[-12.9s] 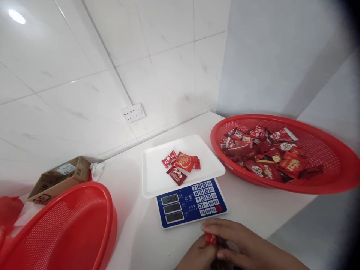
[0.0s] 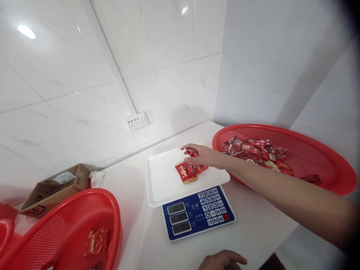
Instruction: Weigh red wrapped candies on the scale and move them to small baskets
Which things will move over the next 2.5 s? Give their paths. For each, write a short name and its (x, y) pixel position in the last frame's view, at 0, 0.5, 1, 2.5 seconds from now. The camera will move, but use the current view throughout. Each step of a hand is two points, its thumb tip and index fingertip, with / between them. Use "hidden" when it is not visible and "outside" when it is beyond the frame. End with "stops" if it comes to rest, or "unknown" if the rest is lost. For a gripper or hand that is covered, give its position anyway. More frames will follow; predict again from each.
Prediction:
bunch of red wrapped candies: (192, 153) (190, 149) (196, 154) (178, 177)
right hand: (184, 160)/(181, 151) (182, 151)/(181, 145) (195, 162)/(187, 146) (266, 183)/(262, 176)

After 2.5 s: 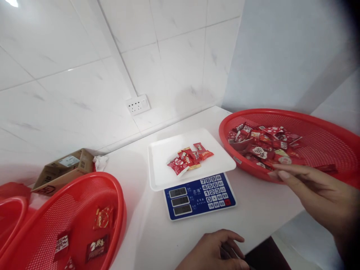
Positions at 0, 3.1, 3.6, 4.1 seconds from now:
right hand: (276, 171)/(272, 164) (211, 169)/(201, 163) (222, 202)/(219, 201) (230, 236)/(224, 237)

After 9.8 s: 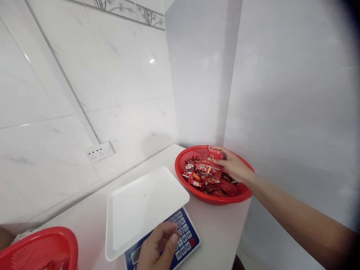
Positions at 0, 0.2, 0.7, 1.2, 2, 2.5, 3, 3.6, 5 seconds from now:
red and white double-happiness packet: (209, 167) (200, 174) (169, 208) (161, 204) (157, 218) (168, 222) (158, 202) (151, 185) (151, 185)
red packet with yellow edge: hidden (193, 183) (155, 226) (150, 230) (163, 255) (165, 250) (158, 241) (143, 227) (164, 221)
plump red snack packet: (216, 154) (207, 162) (180, 187) (175, 185) (176, 187) (172, 196) (175, 186) (171, 198) (178, 202)
left hand: (178, 232)/(178, 225) (176, 213)/(175, 203) (153, 211)/(150, 208) (149, 215)/(145, 217) (155, 220)/(161, 210) (161, 214)/(166, 206) (148, 214)/(150, 213) (145, 229)/(134, 216) (162, 228)/(154, 216)
right hand: (212, 160)/(209, 148) (203, 171)/(200, 155) (177, 195)/(174, 179) (168, 191)/(171, 178) (172, 191)/(174, 182) (167, 209)/(167, 190) (168, 193)/(170, 177) (171, 210)/(168, 194) (173, 214)/(176, 198)

